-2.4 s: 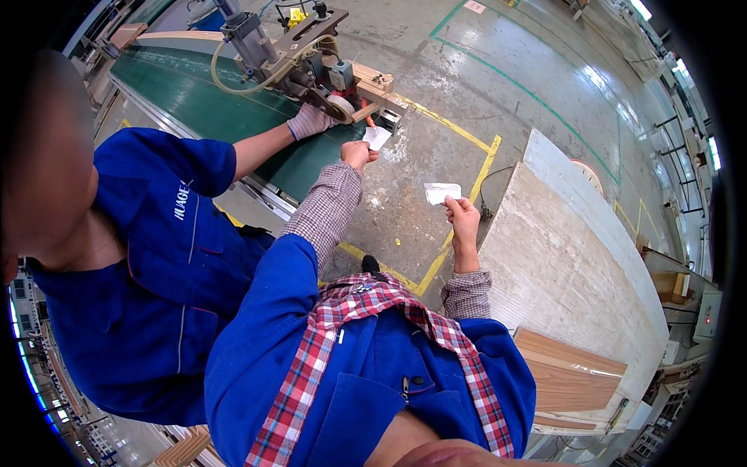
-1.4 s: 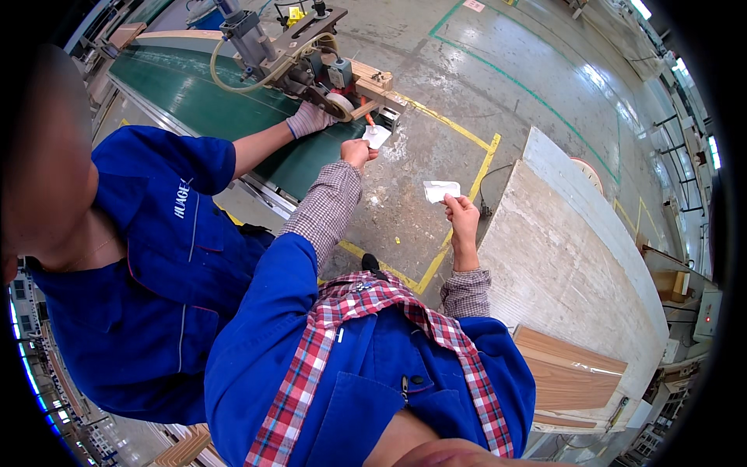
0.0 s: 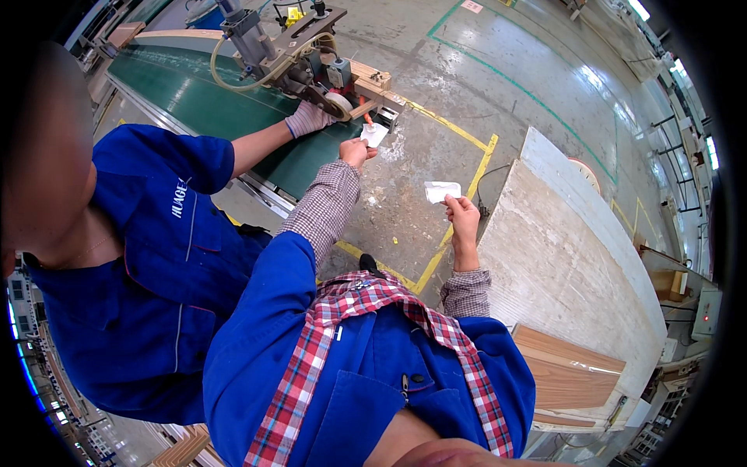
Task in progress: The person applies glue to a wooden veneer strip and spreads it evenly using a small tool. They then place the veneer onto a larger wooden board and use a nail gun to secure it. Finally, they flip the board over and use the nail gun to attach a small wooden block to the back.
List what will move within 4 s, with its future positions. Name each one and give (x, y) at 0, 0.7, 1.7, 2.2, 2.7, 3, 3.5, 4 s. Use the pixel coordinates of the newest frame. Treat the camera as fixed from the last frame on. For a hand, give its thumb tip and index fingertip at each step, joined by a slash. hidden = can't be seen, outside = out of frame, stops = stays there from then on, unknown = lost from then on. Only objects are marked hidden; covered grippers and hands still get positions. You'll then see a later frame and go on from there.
small translucent plastic glue scraper: (373, 134) (379, 136) (376, 134) (383, 136) (381, 228) (413, 305) (484, 357) (564, 335)
small white plastic glue scraper: hidden (441, 193) (442, 195) (447, 197) (451, 248) (450, 348) (508, 404) (585, 375)
left hand: (366, 140)/(366, 140) (369, 140)/(371, 140) (363, 132)/(364, 133) (368, 135)/(372, 133) (364, 228)/(368, 234) (394, 304)/(401, 301) (475, 358)/(477, 352) (561, 334)/(561, 328)

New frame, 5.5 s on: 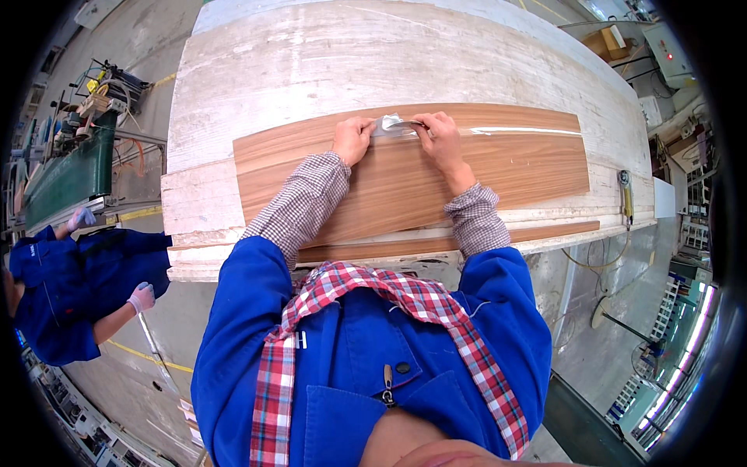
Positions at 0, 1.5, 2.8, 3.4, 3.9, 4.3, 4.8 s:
small translucent plastic glue scraper: (388, 125) (373, 129) (326, 134) (317, 136) (316, 137) (308, 137) (307, 135)
small white plastic glue scraper: (407, 125) (406, 127) (355, 138) (330, 137) (331, 140) (353, 140) (383, 134)
left hand: (373, 125)/(373, 121) (359, 129)/(358, 123) (309, 137)/(310, 133) (302, 140)/(304, 134) (301, 139)/(301, 134) (293, 140)/(293, 133) (291, 139)/(292, 133)
right hand: (415, 125)/(415, 120) (415, 130)/(413, 124) (360, 139)/(359, 136) (328, 140)/(329, 137) (337, 142)/(334, 139) (368, 140)/(357, 137) (396, 131)/(389, 128)

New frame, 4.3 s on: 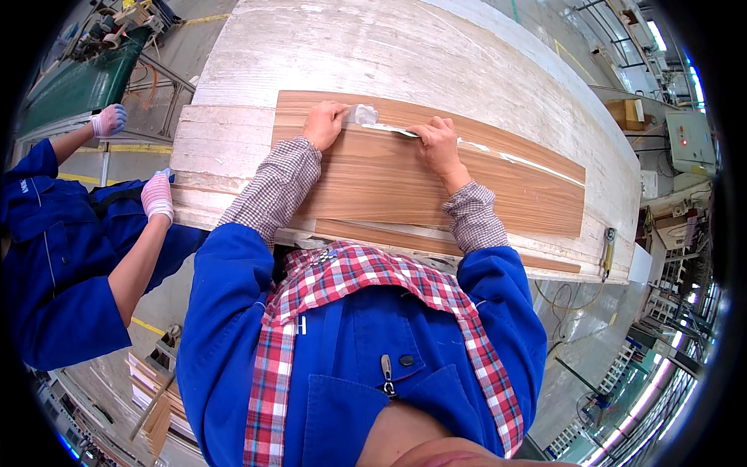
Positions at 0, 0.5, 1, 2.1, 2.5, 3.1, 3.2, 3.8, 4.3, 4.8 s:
small white plastic glue scraper: (405, 132) (432, 135) (429, 137) (470, 141) (481, 146) (503, 153) (498, 151) (467, 141) (442, 140) (427, 139)
left hand: (345, 112)/(346, 106) (346, 110)/(347, 106) (355, 108)/(353, 102) (353, 110)/(353, 104) (351, 110)/(352, 103) (344, 108)/(345, 102) (346, 108)/(347, 101) (340, 108)/(341, 102) (334, 109)/(334, 104) (331, 108)/(329, 102)
right hand: (418, 136)/(411, 130) (444, 137)/(440, 132) (438, 140)/(437, 136) (476, 144)/(476, 139) (489, 148)/(490, 144) (506, 153)/(506, 150) (503, 153)/(502, 149) (476, 144)/(475, 140) (452, 144)/(450, 139) (441, 144)/(434, 137)

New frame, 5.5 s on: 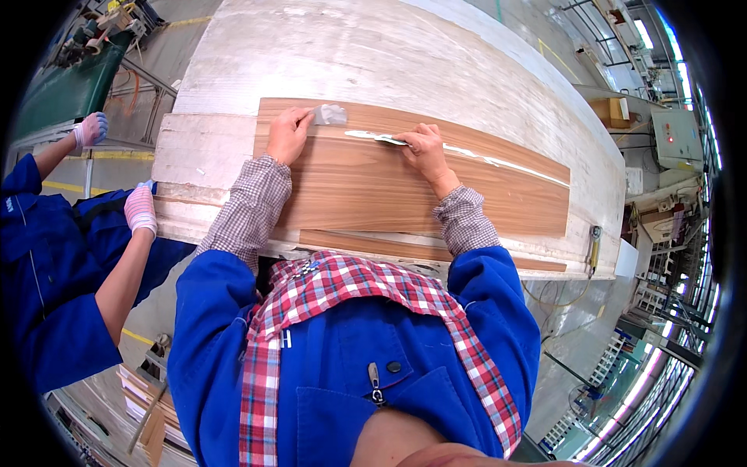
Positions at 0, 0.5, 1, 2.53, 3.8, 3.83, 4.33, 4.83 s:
small translucent plastic glue scraper: (329, 114) (325, 119) (321, 119) (326, 122) (320, 120) (320, 120) (309, 117) (298, 116)
small white plastic glue scraper: (391, 140) (362, 136) (338, 133) (334, 114) (343, 128) (345, 129) (364, 132) (348, 127)
left hand: (311, 116)/(311, 110) (306, 120)/(307, 113) (304, 120)/(304, 113) (309, 121)/(312, 113) (304, 117)/(308, 110) (303, 117)/(307, 110) (290, 117)/(295, 108) (279, 117)/(282, 109)
right hand: (405, 145)/(398, 139) (376, 139)/(371, 135) (347, 134)/(348, 130) (344, 119)/(343, 114) (351, 132)/(347, 127) (352, 131)/(348, 127) (374, 134)/(372, 129) (353, 130)/(354, 128)

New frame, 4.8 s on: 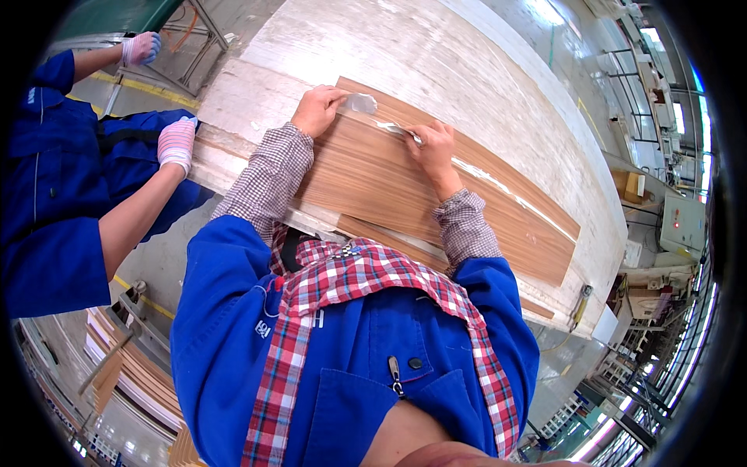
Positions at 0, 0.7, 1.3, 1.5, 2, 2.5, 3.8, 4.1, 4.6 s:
small translucent plastic glue scraper: (361, 104) (347, 99) (348, 102) (350, 102) (357, 104) (354, 102) (315, 102) (316, 100) (309, 103)
small white plastic glue scraper: (404, 130) (366, 116) (363, 98) (364, 97) (369, 104) (371, 105) (392, 126) (393, 122) (372, 113)
left hand: (342, 99)/(347, 91) (328, 97)/(331, 90) (332, 94)/(336, 89) (334, 93)/(338, 90) (338, 101)/(343, 99) (334, 96)/(339, 94) (296, 103)/(297, 96) (296, 105)/(296, 98) (293, 113)/(291, 113)
right hand: (407, 134)/(409, 132) (374, 123)/(373, 118) (373, 106)/(374, 101) (374, 103)/(373, 99) (382, 112)/(379, 102) (378, 115)/(377, 108) (404, 131)/(406, 128) (399, 125)/(399, 122) (381, 116)/(382, 114)

